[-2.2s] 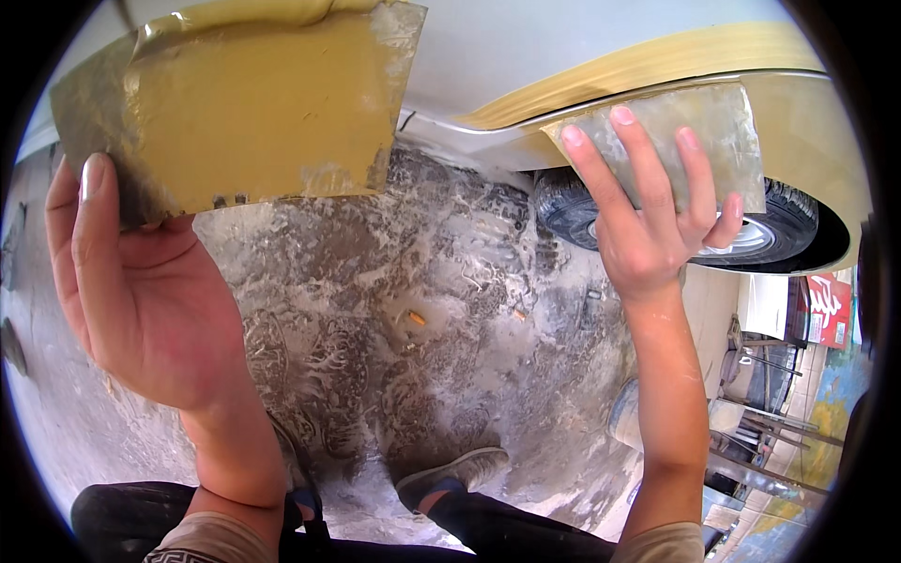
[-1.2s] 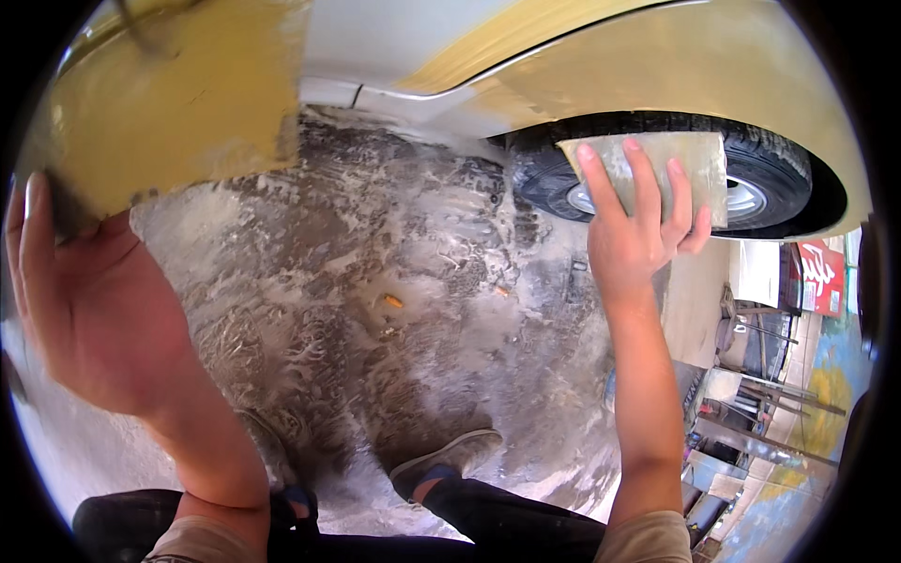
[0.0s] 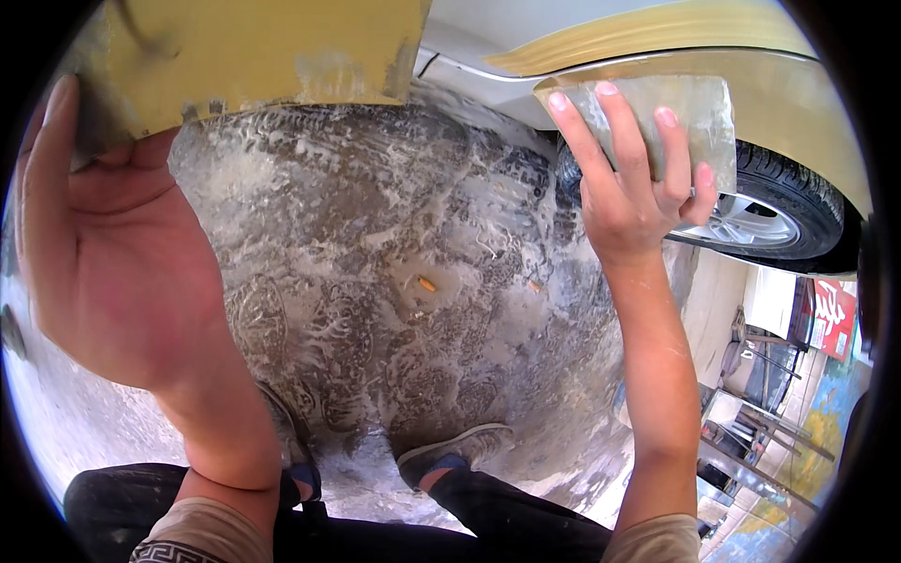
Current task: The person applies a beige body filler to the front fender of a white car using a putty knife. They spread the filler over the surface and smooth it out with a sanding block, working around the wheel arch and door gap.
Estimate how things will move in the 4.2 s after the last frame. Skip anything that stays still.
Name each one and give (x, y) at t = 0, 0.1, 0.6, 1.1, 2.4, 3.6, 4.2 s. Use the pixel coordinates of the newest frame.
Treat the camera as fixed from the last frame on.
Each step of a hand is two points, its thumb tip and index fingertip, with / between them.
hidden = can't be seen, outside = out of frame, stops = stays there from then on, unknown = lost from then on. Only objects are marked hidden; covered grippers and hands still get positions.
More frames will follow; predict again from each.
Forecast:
metal putty scraper loaded with beige filler: (246, 46) (252, 49) (245, 30) (449, 222) hidden hidden hidden
wide metal filler spreader: (645, 135) (651, 148) (675, 187) (620, 219) (537, 135) (589, 137) (586, 148)
right hand: (606, 128)/(566, 103) (618, 136)/(575, 111) (646, 189)/(625, 160) (630, 270)/(631, 219) (523, 131)/(563, 118) (580, 134)/(613, 126) (567, 129)/(617, 125)

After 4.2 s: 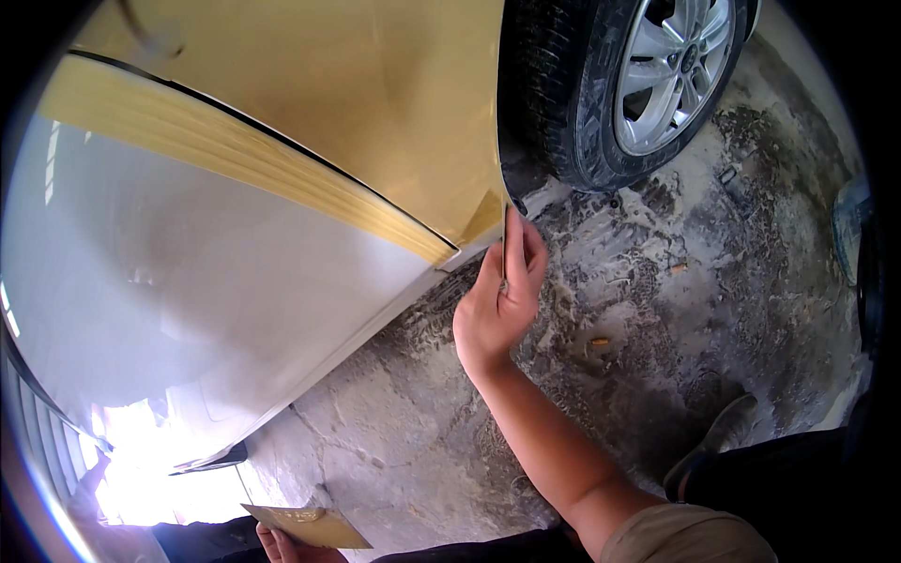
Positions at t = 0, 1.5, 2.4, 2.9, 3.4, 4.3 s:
metal putty scraper loaded with beige filler: (310, 526) (328, 527) (333, 523) (346, 537) (356, 534) (353, 530)
wide metal filler spreader: (505, 245) (510, 236) (472, 238) (500, 240) (542, 208) (554, 248)
left hand: (271, 536)/(269, 510) (284, 534)/(291, 513) (291, 535)/(285, 507) (296, 545)/(277, 520) (303, 545)/(286, 519) (304, 537)/(291, 516)
right hand: (488, 251)/(500, 212) (499, 246)/(512, 207) (470, 241)/(478, 200) (514, 241)/(511, 226) (522, 242)/(489, 237) (537, 281)/(513, 276)

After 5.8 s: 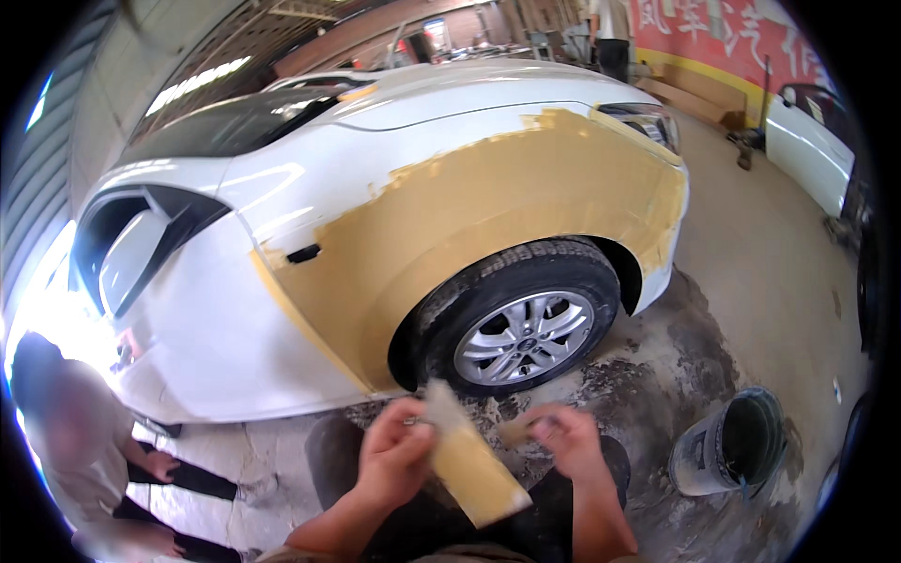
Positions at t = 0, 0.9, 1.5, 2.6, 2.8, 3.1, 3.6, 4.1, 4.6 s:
metal putty scraper loaded with beige filler: (469, 460) (367, 364) (290, 382) (296, 413) (292, 417) (293, 417) (304, 402) (300, 400) (316, 380)
wide metal filler spreader: (524, 426) (511, 359) (455, 387) (451, 266) (452, 264) (463, 286) (479, 245) (488, 276) (503, 230)
left hand: (426, 429)/(428, 411) (337, 386)/(321, 372) (273, 408)/(262, 396) (283, 425)/(265, 412) (281, 427)/(259, 416) (278, 425)/(260, 411) (285, 409)/(271, 394) (285, 406)/(266, 394) (289, 381)/(294, 375)
right hand: (532, 441)/(519, 420) (522, 378)/(518, 356) (468, 401)/(458, 392) (449, 287)/(425, 276) (448, 283)/(425, 275) (444, 304)/(432, 295) (486, 270)/(459, 247) (472, 293)/(460, 282) (508, 251)/(489, 231)

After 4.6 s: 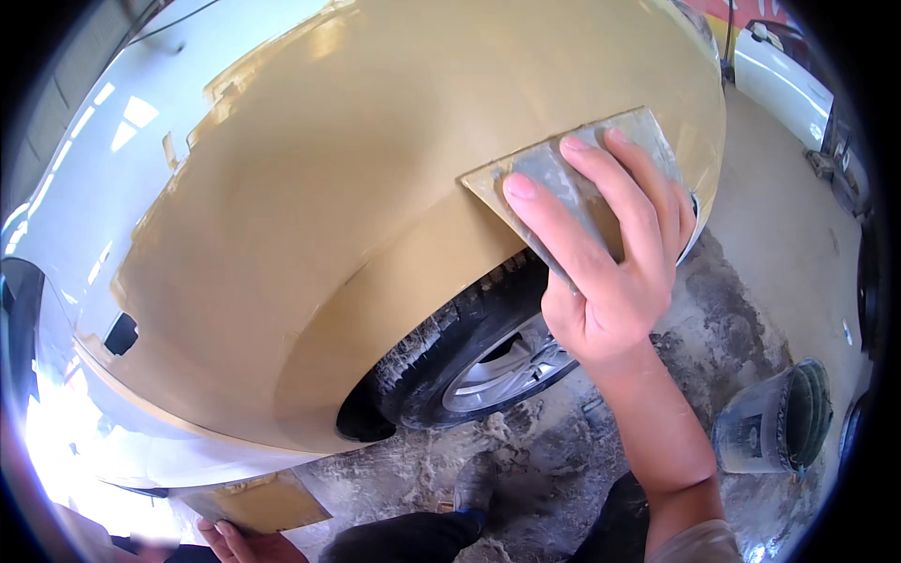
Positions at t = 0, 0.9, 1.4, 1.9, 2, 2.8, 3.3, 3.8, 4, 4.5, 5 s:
metal putty scraper loaded with beige filler: (256, 502) (270, 488) (270, 487) (274, 482) (275, 481) (298, 499) (359, 506) (538, 408) (535, 367) (509, 364) (507, 372)
wide metal filler spreader: (580, 186) (632, 185) (616, 213) (681, 171) (676, 155) (673, 267) (707, 355) (770, 346) (777, 275) (734, 203) (698, 170)
left hand: (217, 521)/(222, 501) (225, 510)/(227, 495) (220, 506)/(226, 488) (222, 502)/(230, 486) (226, 501)/(233, 486) (243, 520)/(242, 492) (291, 535)/(267, 504) (482, 404)/(465, 387) (498, 364)/(489, 357) (474, 355)/(466, 338) (470, 353)/(448, 339)
right hand: (590, 238)/(546, 192) (624, 232)/(594, 187) (589, 249)/(570, 218) (669, 195)/(659, 153) (668, 181)/(659, 137) (665, 292)/(663, 259) (722, 368)/(720, 334) (785, 358)/(779, 331) (780, 296)/(783, 264) (731, 233)/(732, 192) (685, 200)/(685, 155)

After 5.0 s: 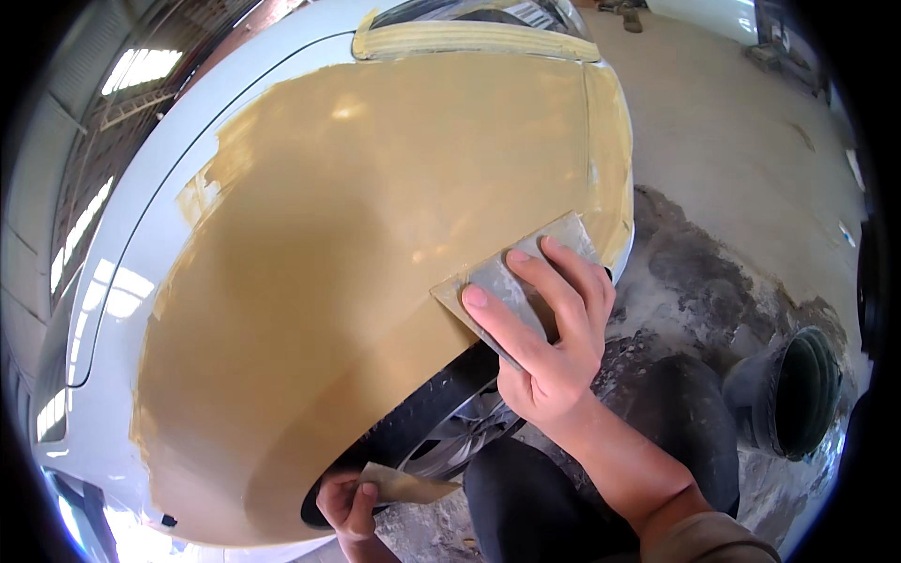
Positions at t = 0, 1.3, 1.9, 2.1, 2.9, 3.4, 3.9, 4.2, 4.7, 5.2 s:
metal putty scraper loaded with beige filler: (407, 486) (415, 473) (511, 500) (436, 525) (413, 542) (425, 543) (437, 540) (448, 538) (456, 539) (445, 549)
wide metal filler spreader: (518, 281) (631, 332) (566, 497) (560, 463) (523, 321) (590, 279) (571, 280) (584, 246) (584, 274) (555, 293)
left hand: (367, 484)/(353, 473) (373, 473)/(364, 462) (452, 515)/(434, 501) (377, 542)/(365, 528) (365, 553)/(351, 540) (377, 556)/(360, 544) (384, 555)/(367, 542) (395, 553)/(376, 541) (400, 554)/(381, 540) outside/(372, 551)
right hand: (511, 323)/(475, 294) (646, 343)/(633, 313) (613, 505)/(582, 506) (600, 454)/(570, 440) (515, 344)/(527, 291) (584, 309)/(572, 273) (552, 319)/(545, 278) (564, 289)/(564, 241) (567, 317)/(557, 282) (542, 342)/(520, 310)

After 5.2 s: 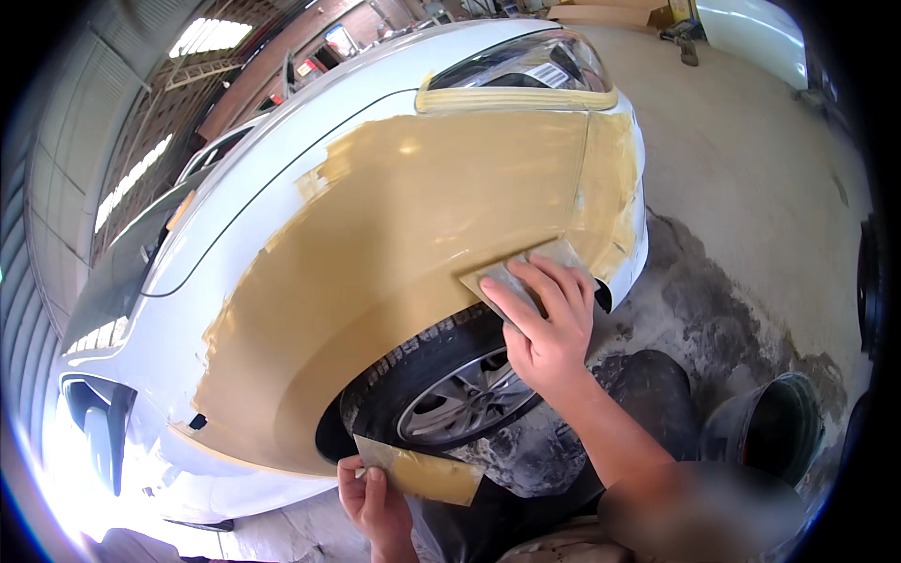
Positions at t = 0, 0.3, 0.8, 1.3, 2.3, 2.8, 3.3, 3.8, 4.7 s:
metal putty scraper loaded with beige filler: (420, 472) (415, 475) (442, 457) (423, 465) (423, 480) (414, 484) (406, 484) (397, 486) (448, 463)
wide metal filler spreader: (525, 279) (504, 295) (675, 436) (503, 338) (376, 359) (342, 384) (312, 412) (320, 422) (561, 379)
left hand: (375, 473)/(364, 460) (371, 474)/(360, 464) (393, 452)/(396, 447) (384, 464)/(379, 453) (391, 482)/(389, 474) (389, 485)/(389, 479) (383, 487)/(384, 480) (378, 489)/(378, 484) (399, 464)/(397, 452)
right hand: (515, 314)/(495, 283) (490, 330)/(464, 302) (690, 438)/(690, 413) (526, 360)/(485, 337) (398, 378)/(349, 365) (362, 400)/(320, 389) (321, 424)/(305, 416) (333, 435)/(313, 426) (611, 355)/(582, 336)

